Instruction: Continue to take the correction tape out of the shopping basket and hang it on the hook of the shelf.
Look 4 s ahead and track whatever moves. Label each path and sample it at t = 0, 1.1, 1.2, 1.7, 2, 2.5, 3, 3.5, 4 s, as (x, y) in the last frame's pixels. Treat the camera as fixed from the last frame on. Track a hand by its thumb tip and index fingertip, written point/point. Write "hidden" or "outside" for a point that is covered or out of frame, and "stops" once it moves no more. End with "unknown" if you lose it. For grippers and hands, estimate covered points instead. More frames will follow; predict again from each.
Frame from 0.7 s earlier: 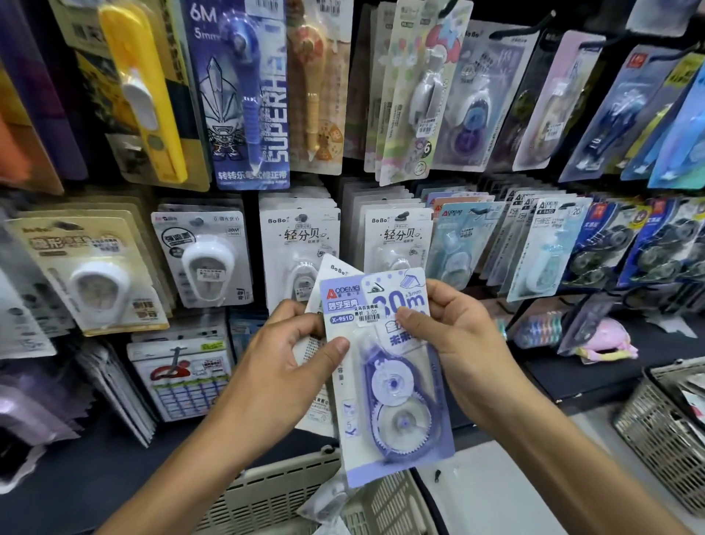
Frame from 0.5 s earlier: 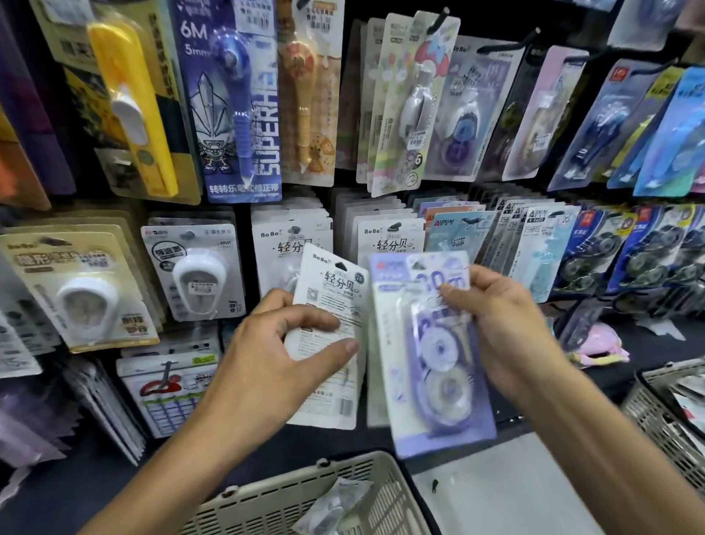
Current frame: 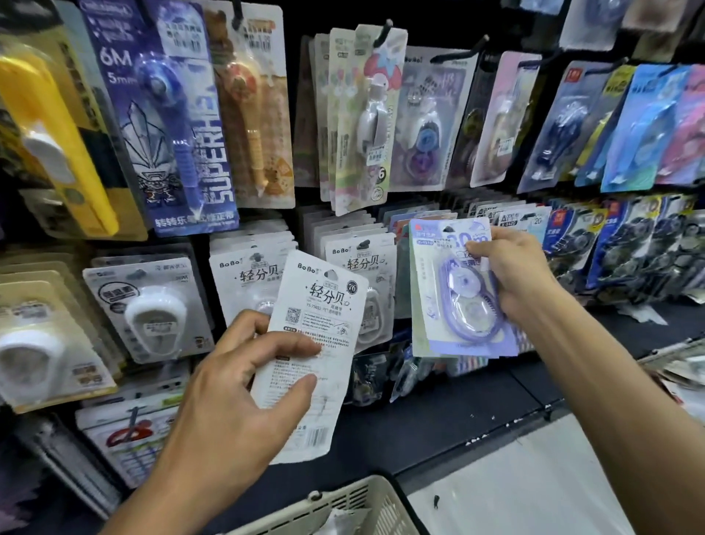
purple correction tape pack with green pack behind: (463, 289) (426, 293) stops
white correction tape pack: (308, 353) (468, 285) (461, 284) (454, 289) stops
white correction tape pack: (344, 523) (344, 523) (344, 523) (344, 523) (344, 523) outside outside outside outside
left hand: (316, 379)/(320, 361) (333, 381)/(346, 345) (332, 378)/(342, 347) outside outside outside outside outside outside
right hand: (466, 251)/(458, 241) (468, 258)/(467, 236) (463, 255)/(456, 237) outside outside outside outside outside outside

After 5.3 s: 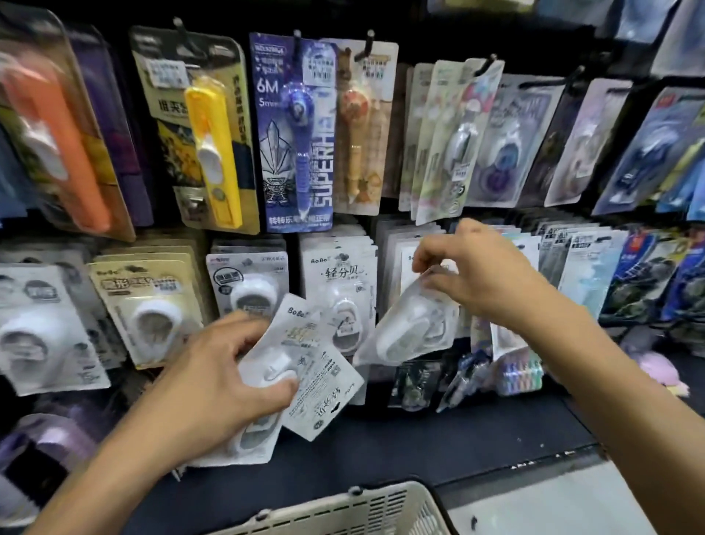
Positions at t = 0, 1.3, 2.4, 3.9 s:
white correction tape pack: (511, 314) (511, 314) (511, 314) (507, 293)
white correction tape pack: (264, 381) (231, 358) (232, 326) (348, 307)
white correction tape pack: (408, 322) (415, 284) (415, 284) hidden
white correction tape pack: (319, 388) (320, 371) (362, 330) (431, 305)
left hand: (305, 385)/(296, 354) (265, 350)/(250, 311) (239, 318)/(250, 289) (356, 377)/(362, 319)
right hand: (420, 272)/(410, 265) (299, 333)/(306, 298) (369, 300)/(378, 307) (493, 316)/(489, 284)

